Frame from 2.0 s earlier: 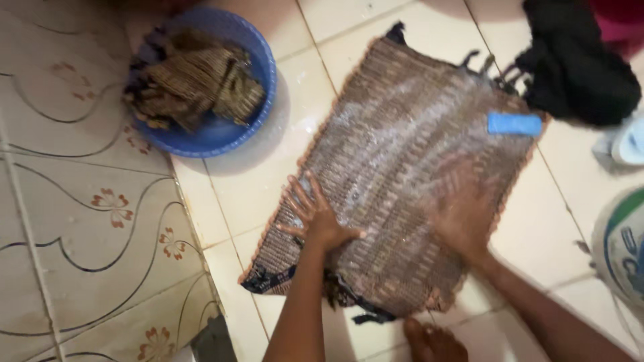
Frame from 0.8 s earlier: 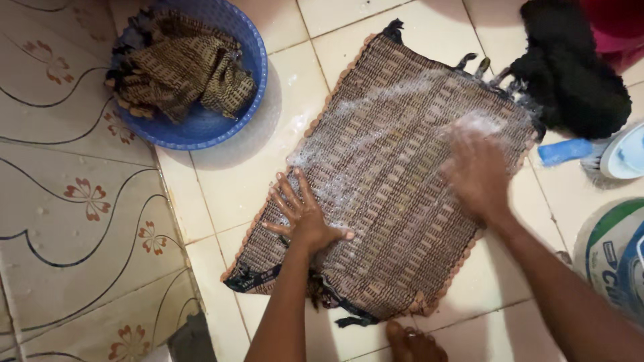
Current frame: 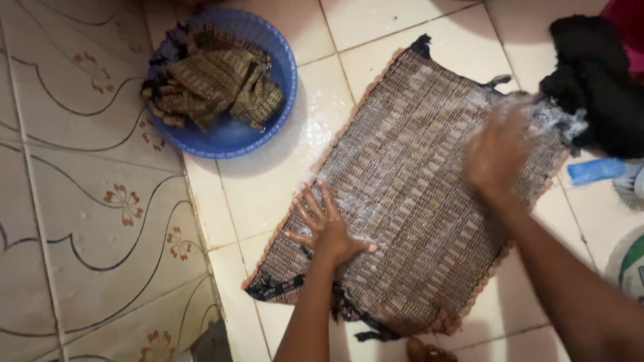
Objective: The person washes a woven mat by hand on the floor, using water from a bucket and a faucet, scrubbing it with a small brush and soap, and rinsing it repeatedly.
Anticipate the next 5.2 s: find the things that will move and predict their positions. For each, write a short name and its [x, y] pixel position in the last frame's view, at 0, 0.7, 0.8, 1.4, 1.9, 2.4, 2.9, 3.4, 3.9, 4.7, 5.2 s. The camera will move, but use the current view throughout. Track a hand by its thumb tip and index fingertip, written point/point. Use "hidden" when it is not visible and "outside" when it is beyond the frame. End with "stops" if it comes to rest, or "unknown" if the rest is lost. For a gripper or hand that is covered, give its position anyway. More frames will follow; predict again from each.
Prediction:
brown woven mat: [413, 193] [413, 193] [413, 193] [413, 193] [413, 193] [407, 200] [394, 281] [419, 347] outside [402, 267] [408, 229]
left hand: [378, 250]/[316, 182] [377, 254]/[319, 185] [377, 254]/[318, 185] [375, 252]/[316, 183] [374, 255]/[317, 184] [376, 252]/[315, 185] [333, 269]/[295, 223] [332, 306]/[342, 283] [420, 200]/[432, 116] [282, 290]/[291, 277] [385, 295]/[375, 256]
right hand: [472, 132]/[491, 106] [353, 182]/[345, 152] [354, 166]/[349, 133] [403, 248]/[400, 211] [352, 197]/[348, 163] [461, 130]/[469, 109] [406, 330]/[381, 291] [488, 309]/[487, 296] outside outside/[437, 353] [406, 341]/[403, 328]

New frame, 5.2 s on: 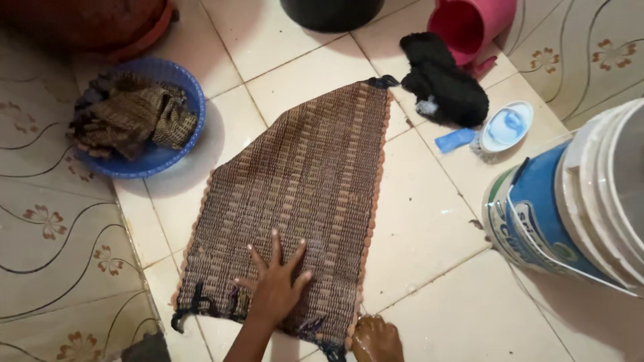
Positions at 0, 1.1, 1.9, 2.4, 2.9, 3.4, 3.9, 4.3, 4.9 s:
blue soap bar: [455, 140] [455, 140] [455, 140] [455, 140] [444, 122] [465, 145] [258, 228] [335, 141] [320, 141]
left hand: [313, 276]/[302, 246] [319, 236]/[315, 201] [231, 247]/[204, 232] [232, 249]/[204, 232] [233, 248]/[205, 231] [233, 247]/[208, 230] [234, 245]/[207, 227] [234, 252]/[209, 233] [223, 250]/[195, 233]
right hand: [346, 322]/[343, 313] [441, 187]/[416, 192] [262, 233]/[253, 205] [274, 258]/[262, 231] [436, 142]/[429, 115] [459, 152]/[483, 140] [269, 237]/[255, 215] [330, 149]/[337, 127] [323, 152]/[319, 129]

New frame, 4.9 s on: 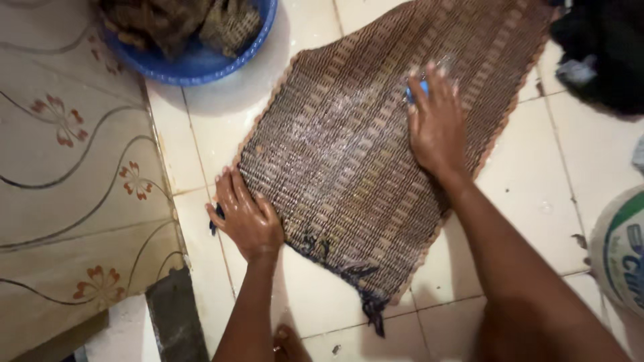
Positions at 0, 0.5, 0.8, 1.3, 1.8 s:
brown woven mat: [380, 141] [415, 181] [406, 177] [436, 204] [410, 220]
blue soap bar: [423, 90] [461, 163] [468, 163] hidden hidden
left hand: [261, 196]/[232, 170] [309, 140]/[299, 109] [372, 101]/[345, 58] [421, 215]/[423, 197] [434, 160]/[407, 135]
right hand: [408, 105]/[411, 73] [431, 169]/[446, 148] [438, 169]/[450, 156] [445, 174]/[452, 159] [442, 174]/[447, 160]

